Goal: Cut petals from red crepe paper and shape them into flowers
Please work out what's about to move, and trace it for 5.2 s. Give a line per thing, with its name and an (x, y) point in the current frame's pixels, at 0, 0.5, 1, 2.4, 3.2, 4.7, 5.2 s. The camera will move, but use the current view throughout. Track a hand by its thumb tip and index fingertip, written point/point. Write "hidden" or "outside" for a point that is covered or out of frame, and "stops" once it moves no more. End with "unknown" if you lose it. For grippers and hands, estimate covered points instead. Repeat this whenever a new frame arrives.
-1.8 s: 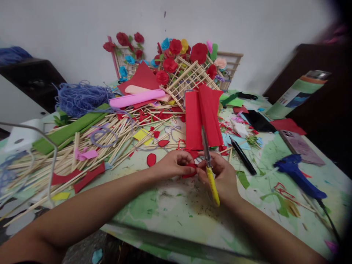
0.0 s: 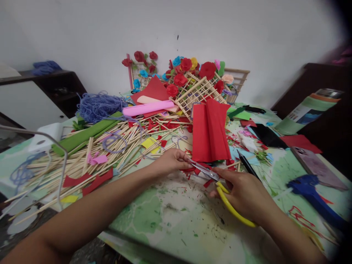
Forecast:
small stack of red paper petals: (189, 165) (189, 169) (198, 179) (194, 166) (194, 166) (188, 169) (186, 170)
left hand: (194, 170)/(194, 167) (193, 173)/(191, 172) (204, 185)/(199, 183) (199, 168)/(197, 169) (197, 171)/(197, 169) (192, 174)/(191, 174) (189, 175)/(187, 176)
right hand: (212, 189)/(210, 171) (217, 189)/(214, 170) (202, 185)/(202, 170) (211, 186)/(210, 169) (210, 191)/(207, 169) (210, 192)/(207, 178) (210, 193)/(210, 186)

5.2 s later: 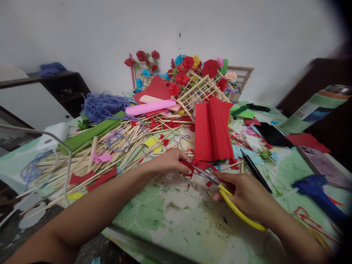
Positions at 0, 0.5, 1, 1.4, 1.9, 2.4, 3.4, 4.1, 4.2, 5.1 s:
scissors with yellow and red handles: (220, 185) (218, 186) (218, 187) (219, 177) (216, 179) (222, 176) (223, 178) (221, 181) stops
small stack of red paper petals: (188, 169) (187, 170) (187, 172) (195, 175) (199, 182) (203, 172) (196, 163) (193, 166) (194, 166) (196, 168)
left hand: (192, 174)/(189, 175) (190, 176)/(188, 177) (189, 179)/(187, 180) (200, 180)/(197, 181) (205, 191)/(203, 190) (207, 173)/(204, 175) (201, 166)/(197, 167) (201, 171)/(199, 168) stops
right hand: (212, 192)/(212, 185) (210, 195)/(209, 181) (213, 195)/(212, 187) (207, 184)/(206, 170) (208, 186)/(205, 173) (207, 176)/(212, 163) (215, 184)/(215, 166) (215, 188)/(211, 166) (215, 189)/(211, 167) (213, 188)/(211, 170)

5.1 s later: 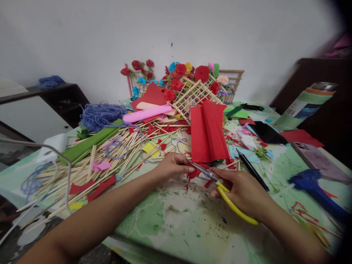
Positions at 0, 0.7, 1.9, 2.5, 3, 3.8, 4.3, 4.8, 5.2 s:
scissors with yellow and red handles: (218, 182) (218, 182) (211, 181) (216, 175) (214, 180) (221, 177) (224, 171) (254, 186) (242, 178)
small stack of red paper petals: (192, 170) (188, 174) (198, 184) (201, 176) (199, 191) (201, 175) (193, 169) (202, 184) (190, 173)
left hand: (196, 172)/(195, 170) (191, 174)/(191, 175) (204, 185)/(200, 187) (205, 176)/(200, 180) (203, 192)/(199, 194) (205, 179)/(200, 178) (201, 173)/(198, 177) (205, 190)/(199, 195) (193, 175)/(190, 182)
right hand: (210, 189)/(208, 171) (211, 189)/(207, 172) (205, 189)/(198, 174) (201, 180)/(205, 169) (204, 184)/(202, 170) (207, 179)/(210, 165) (214, 173)/(219, 159) (253, 194)/(261, 180) (213, 166)/(219, 164)

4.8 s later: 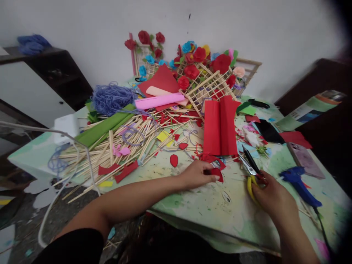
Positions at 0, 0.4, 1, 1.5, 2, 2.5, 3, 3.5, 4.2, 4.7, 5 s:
small stack of red paper petals: (217, 174) (207, 165) (193, 160) (193, 164) (190, 166) (192, 166) (197, 163) (194, 166) (195, 164) stops
red paper petal: hidden hidden hidden hidden hidden hidden (187, 163) (188, 165) (178, 159) (181, 154) (181, 154)
left hand: (220, 179)/(213, 181) (211, 167)/(206, 172) (195, 159)/(187, 167) (182, 158)/(180, 162) (189, 163)/(187, 166) (192, 164)/(187, 168) (187, 161)/(185, 164) (189, 162)/(186, 161) (179, 158)/(177, 154) (196, 167)/(193, 170) (195, 165)/(192, 170)
right hand: (251, 182)/(258, 172) (227, 160)/(229, 158) (195, 158)/(197, 164) (195, 163)/(192, 165) (195, 164)/(191, 165) (193, 164)/(192, 161) (199, 160)/(198, 166) (195, 163)/(192, 169) (197, 162)/(196, 168) (197, 162)/(194, 164) (196, 163)/(196, 165)

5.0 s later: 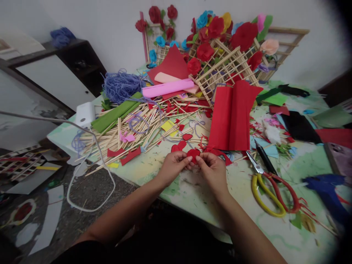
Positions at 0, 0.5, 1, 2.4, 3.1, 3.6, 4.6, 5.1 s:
left hand: (194, 158)/(192, 162) (193, 157)/(193, 165) (195, 160)/(192, 166) (192, 163)/(190, 167) (191, 165)/(191, 166) (193, 163)/(188, 169) (191, 160)/(186, 169) (192, 160)/(192, 170)
right hand: (196, 156)/(197, 158) (196, 157)/(195, 159) (194, 158)/(194, 158) (197, 156)/(196, 157) (192, 161)/(196, 165) (194, 159)/(194, 163) (193, 166)/(192, 168) (195, 158)/(194, 162)

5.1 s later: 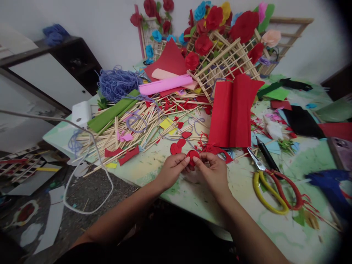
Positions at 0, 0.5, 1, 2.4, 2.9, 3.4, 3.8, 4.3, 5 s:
scissors with yellow and red handles: (263, 172) (263, 172) (263, 172) (263, 173) (269, 172) (278, 171) (214, 175) (212, 177) (215, 180)
small stack of red paper petals: (193, 157) (192, 157) (192, 157) (193, 169) (197, 176) (188, 156) (192, 159) (195, 159) (196, 160)
left hand: (192, 158)/(191, 169) (191, 157)/(192, 168) (192, 161)/(191, 169) (196, 166)/(194, 164) (203, 179)/(203, 179) (191, 153)/(189, 154) (197, 154)/(194, 154) (199, 157)/(196, 156) (199, 159)/(197, 160)
right hand: (194, 157)/(193, 161) (193, 157)/(195, 161) (193, 157)/(196, 161) (266, 177)/(275, 170) unknown

